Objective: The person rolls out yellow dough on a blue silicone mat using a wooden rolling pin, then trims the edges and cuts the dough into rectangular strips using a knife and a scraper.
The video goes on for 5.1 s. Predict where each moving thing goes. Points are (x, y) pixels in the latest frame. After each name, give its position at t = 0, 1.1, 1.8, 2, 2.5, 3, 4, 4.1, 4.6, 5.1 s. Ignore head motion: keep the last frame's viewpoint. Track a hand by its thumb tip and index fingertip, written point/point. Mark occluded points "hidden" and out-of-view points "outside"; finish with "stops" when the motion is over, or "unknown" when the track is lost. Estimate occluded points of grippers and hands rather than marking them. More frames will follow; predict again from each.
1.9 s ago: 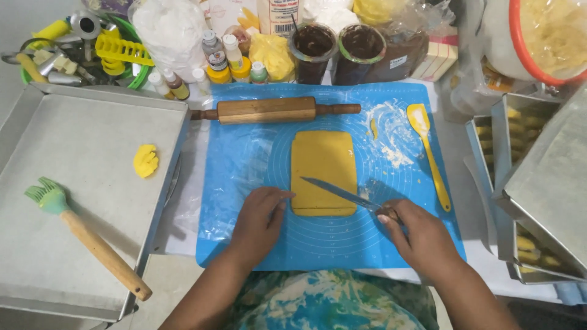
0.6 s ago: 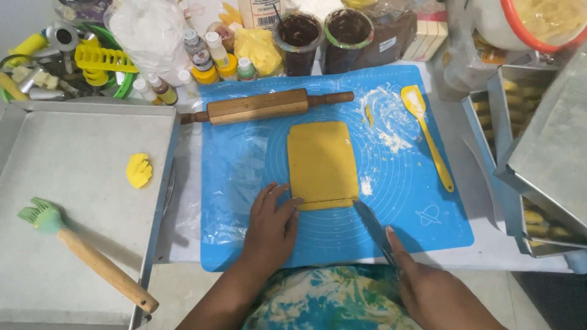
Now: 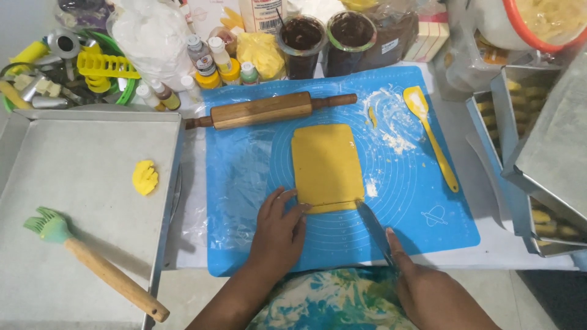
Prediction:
knife with wooden handle: (386, 248) (382, 247) (415, 250) (417, 250) (422, 240) (422, 236) (355, 253) (352, 252) (345, 249) (341, 248)
small yellow dough scrap: hidden (360, 204) (360, 204) (359, 195) (357, 174) (388, 149) stops
left hand: (301, 218)/(309, 206) (300, 219)/(308, 207) (298, 216)/(305, 200) (320, 207)/(323, 188) (353, 165)/(365, 163) (374, 140)/(379, 123) (297, 219)/(300, 209) (298, 217)/(301, 209) stops
right hand: (395, 284)/(391, 229) (393, 276)/(388, 230) (428, 261)/(426, 221) (429, 252)/(423, 217) (437, 243)/(428, 210) (440, 238)/(427, 237) (367, 278)/(351, 225) (366, 276)/(350, 223) (364, 276)/(342, 225) (356, 277)/(339, 225)

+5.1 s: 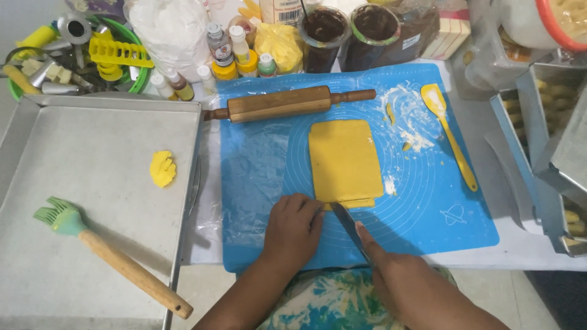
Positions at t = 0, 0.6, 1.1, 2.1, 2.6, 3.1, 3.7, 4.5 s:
knife with wooden handle: (363, 248) (364, 255) (409, 235) (468, 197) (405, 190) (400, 188) (399, 188) (401, 193)
small yellow dough scrap: (327, 207) (321, 210) (319, 219) (400, 113) stops
left hand: (320, 212)/(322, 206) (323, 214)/(321, 203) (320, 221)/(320, 218) (391, 100)/(391, 99) (301, 182)/(315, 173) (326, 202)/(329, 195) (322, 199)/(325, 199) (325, 198)/(323, 195)
right hand: (379, 277)/(361, 223) (376, 268)/(359, 222) (412, 247)/(406, 201) (458, 213)/(453, 211) (402, 200)/(382, 191) (399, 199)/(376, 189) (392, 196)/(380, 196) (392, 197)/(380, 198)

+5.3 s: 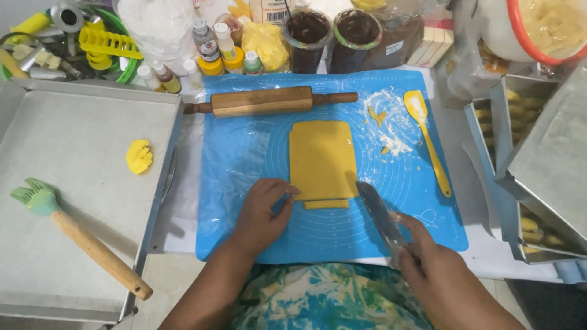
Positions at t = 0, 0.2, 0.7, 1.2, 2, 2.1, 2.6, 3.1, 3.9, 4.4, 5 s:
knife with wooden handle: (393, 237) (385, 244) (405, 194) (416, 171) stops
yellow silicone spatula: (427, 141) (427, 141) (427, 141) (426, 135) (440, 128) (431, 139) (385, 170) (427, 159) (386, 198) (372, 199) (369, 200)
left hand: (291, 198)/(300, 191) (290, 198)/(299, 191) (287, 198)/(298, 194) (289, 196)/(297, 190) (289, 197)/(297, 190) (289, 198)/(298, 191) (310, 191)/(317, 170) (289, 173)/(292, 153) (278, 173)/(283, 157) stops
right hand: (399, 252)/(394, 214) (391, 257)/(384, 213) (410, 184)/(410, 166) (435, 158)/(431, 152) (452, 134)/(443, 152) (440, 154)/(439, 144) (405, 184)/(387, 175) (418, 170)/(411, 159) (382, 178)/(368, 196) (363, 183)/(355, 198) (362, 183)/(354, 196)

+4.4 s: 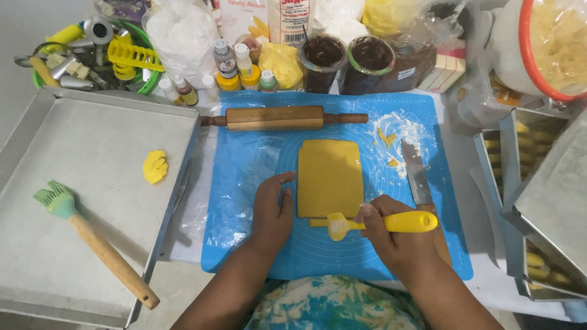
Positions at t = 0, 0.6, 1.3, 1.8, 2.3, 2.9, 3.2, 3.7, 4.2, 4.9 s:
yellow silicone spatula: (378, 224) (374, 224) (367, 227) (360, 227) (355, 227) (402, 221) (398, 228) (389, 228) (378, 227) (432, 223)
right hand: (369, 208)/(361, 221) (368, 208)/(360, 219) (359, 212)/(355, 223) (348, 213)/(355, 232) (342, 213)/(354, 234) (393, 203)/(390, 223) (388, 210)/(377, 228) (380, 210)/(374, 227) (368, 212)/(380, 234) (425, 201)/(412, 211)

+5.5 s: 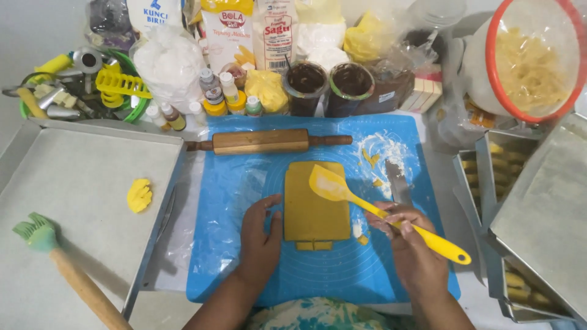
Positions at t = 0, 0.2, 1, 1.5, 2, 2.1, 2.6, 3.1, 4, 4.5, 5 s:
yellow silicone spatula: (385, 215) (383, 195) (391, 196) (430, 287) (414, 280) (411, 277) (417, 280) (410, 278) (405, 277) (389, 276) (386, 275)
left hand: (277, 213)/(279, 197) (285, 198)/(285, 182) (266, 208)/(264, 190) (282, 222)/(294, 211) (310, 259)/(318, 249) (309, 257)/(318, 247) (310, 257)/(318, 245) (317, 257)/(327, 245) (314, 255)/(326, 245) (306, 250)/(317, 241) (289, 236)/(300, 224)
right hand: (404, 224)/(388, 218) (379, 214)/(382, 209) (386, 214)/(391, 186) (407, 284)/(395, 270) (391, 274)/(379, 264) (390, 273)/(378, 263) (394, 274)/(380, 266) (388, 273)/(376, 264) (386, 272)/(373, 262) (372, 269)/(361, 259) (378, 270)/(365, 255)

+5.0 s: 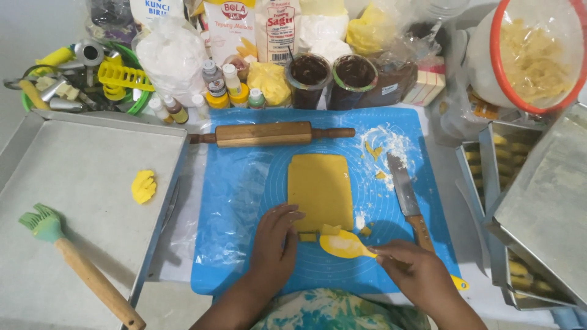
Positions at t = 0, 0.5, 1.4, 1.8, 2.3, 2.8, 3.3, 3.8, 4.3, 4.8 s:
yellow silicone spatula: (392, 261) (402, 245) (398, 212) stops
small rectangular yellow dough piece: (331, 230) (325, 195) (327, 181) (335, 186) (332, 185) (340, 187) (341, 191) (341, 195) (340, 191) (334, 189)
left hand: (293, 227)/(303, 215) (317, 192)/(321, 182) (328, 180)/(323, 172) (339, 187)/(332, 177) (337, 186)/(331, 177) (331, 186)/(336, 180) (338, 198)/(337, 176) (338, 201)/(334, 172) (329, 193)/(327, 173) (336, 191)/(327, 173)
right hand: (381, 261)/(369, 246) (377, 234)/(367, 222) (348, 194)/(347, 172) (344, 192)/(344, 175) (343, 191)/(342, 180) (346, 197)/(346, 185) (347, 205)/(345, 182) (342, 208)/(332, 190) (353, 203)/(358, 171) (345, 204)/(344, 178)

